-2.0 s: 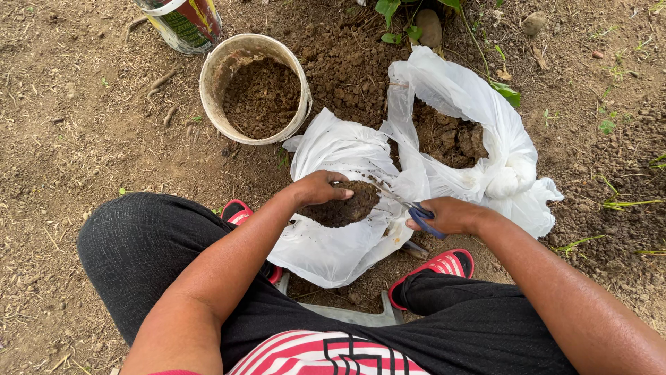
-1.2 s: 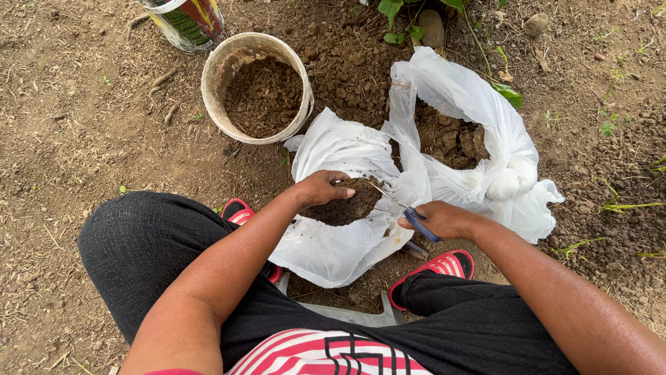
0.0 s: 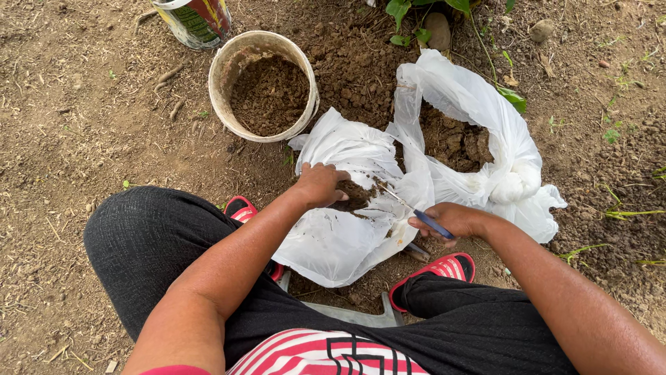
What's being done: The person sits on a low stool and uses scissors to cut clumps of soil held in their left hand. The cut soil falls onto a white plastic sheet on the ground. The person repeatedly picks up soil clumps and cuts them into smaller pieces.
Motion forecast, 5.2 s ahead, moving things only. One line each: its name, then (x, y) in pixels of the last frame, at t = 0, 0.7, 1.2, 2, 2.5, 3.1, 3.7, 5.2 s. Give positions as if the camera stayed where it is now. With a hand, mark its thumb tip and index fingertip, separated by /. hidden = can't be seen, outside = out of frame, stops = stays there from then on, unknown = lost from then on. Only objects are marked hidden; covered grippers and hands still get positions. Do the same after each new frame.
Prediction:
dark brown soil clump: (352, 194) (359, 201) (359, 201) (362, 202) (363, 197) (362, 198) (365, 197) (369, 203)
left hand: (346, 200)/(349, 180) (356, 208)/(359, 187) (356, 207)/(357, 186) (357, 212)/(355, 191) (356, 208)/(355, 187) (356, 208)/(356, 187) (356, 210)/(363, 188) (359, 215)/(367, 191)
right hand: (410, 219)/(427, 235) (397, 239)/(416, 240) (401, 231)/(421, 234) (402, 229)/(422, 229) (405, 240)/(422, 219) (406, 229)/(425, 232) (406, 239)/(423, 214) (409, 232)/(430, 233)

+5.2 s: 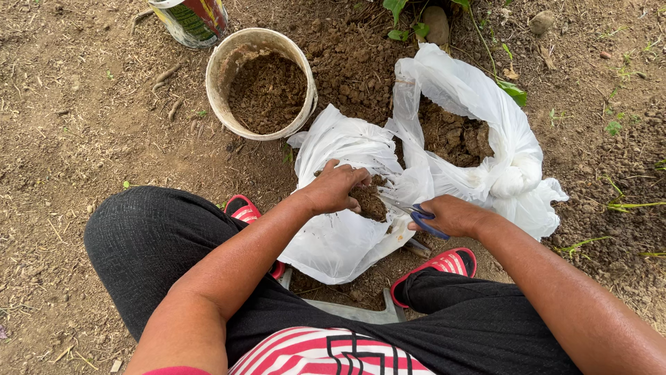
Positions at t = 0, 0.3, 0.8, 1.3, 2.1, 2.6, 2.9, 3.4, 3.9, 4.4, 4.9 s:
dark brown soil clump: (367, 199) (363, 195) (359, 198) stops
left hand: (358, 211)/(365, 187) (356, 205)/(358, 183) (359, 198)/(358, 181) (358, 201)/(356, 183) (360, 204)/(360, 184) (353, 195)/(348, 178) (356, 190)/(352, 181) (353, 193)/(347, 178) (356, 197)/(352, 181) stops
right hand: (408, 228)/(430, 228) (410, 226)/(430, 227) (410, 229)/(430, 211) (411, 224)/(431, 224) (410, 225)/(429, 221) (411, 229)/(430, 222) (406, 225)/(426, 227) (405, 221)/(423, 235) (400, 227)/(420, 233) (404, 226)/(423, 241) (398, 230)/(419, 232)

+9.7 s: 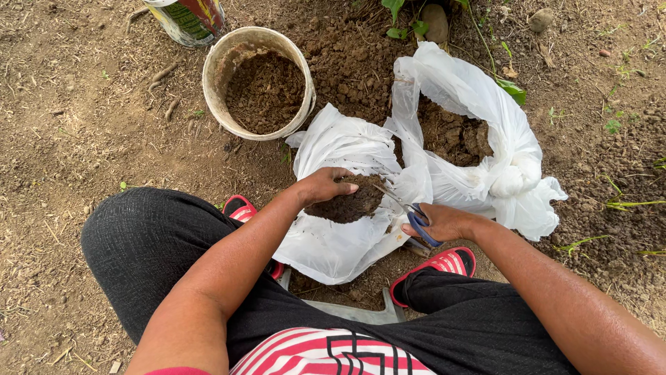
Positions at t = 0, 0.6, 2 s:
left hand: (356, 190)/(351, 177) (353, 195)/(347, 180) (357, 212)/(363, 191)

